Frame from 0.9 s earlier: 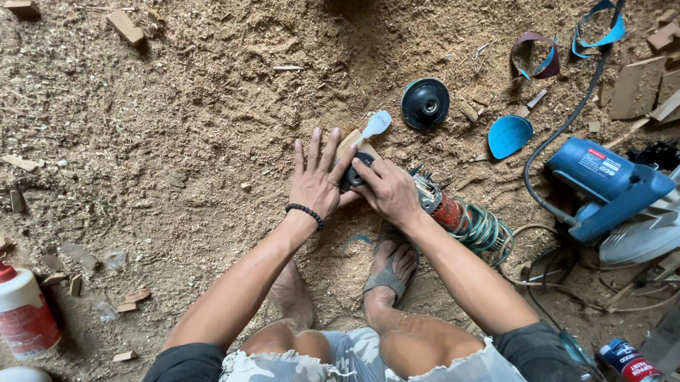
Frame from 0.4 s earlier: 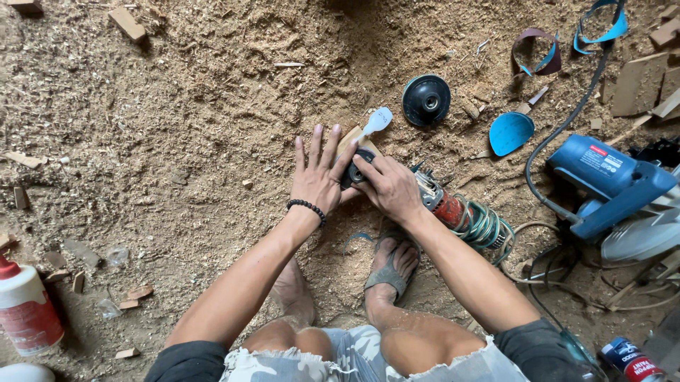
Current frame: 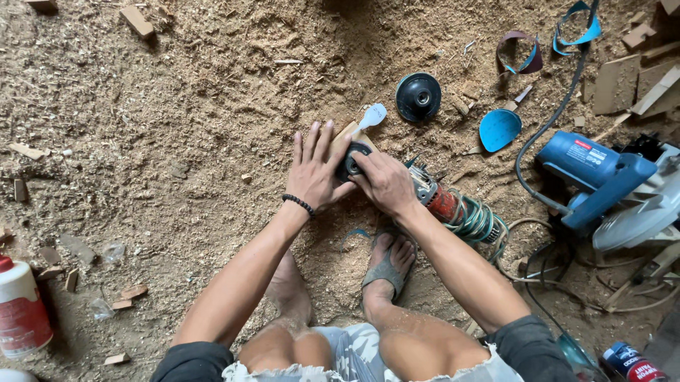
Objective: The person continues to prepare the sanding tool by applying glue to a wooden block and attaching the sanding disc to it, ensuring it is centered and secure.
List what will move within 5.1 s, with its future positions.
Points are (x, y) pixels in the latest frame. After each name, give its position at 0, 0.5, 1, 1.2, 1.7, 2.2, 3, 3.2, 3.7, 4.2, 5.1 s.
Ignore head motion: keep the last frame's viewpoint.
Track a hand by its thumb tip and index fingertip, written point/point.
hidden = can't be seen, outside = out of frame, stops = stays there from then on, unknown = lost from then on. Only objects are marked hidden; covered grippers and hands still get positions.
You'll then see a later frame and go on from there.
black round sanding disc pad: (354, 162) (354, 162) (354, 162) (354, 162) (354, 162) (347, 177) (374, 182) (373, 181) (391, 190) (372, 182) (391, 204)
red angle grinder wrapped in green cord: (446, 206) (446, 206) (446, 206) (446, 206) (446, 206) (446, 206) (446, 206) (446, 206) (446, 206) (447, 205) (368, 259)
left hand: (355, 185)/(350, 136) (358, 189)/(348, 139) (359, 188)/(348, 135) (359, 187)/(349, 135) (359, 192)/(349, 135) (364, 202)/(339, 150) (342, 191)/(347, 180) (338, 188)/(346, 177) (381, 193)/(382, 179) (357, 194)/(345, 170) (349, 226)/(368, 213)
right hand: (349, 177)/(352, 153) (355, 172)/(359, 150) (357, 176)/(353, 147) (356, 176)/(351, 147) (356, 177)/(352, 147) (363, 178)/(358, 172) (401, 179)/(387, 175) (400, 179)/(386, 176) (418, 196)/(412, 173) (430, 218)/(445, 193) (411, 227)/(427, 166)

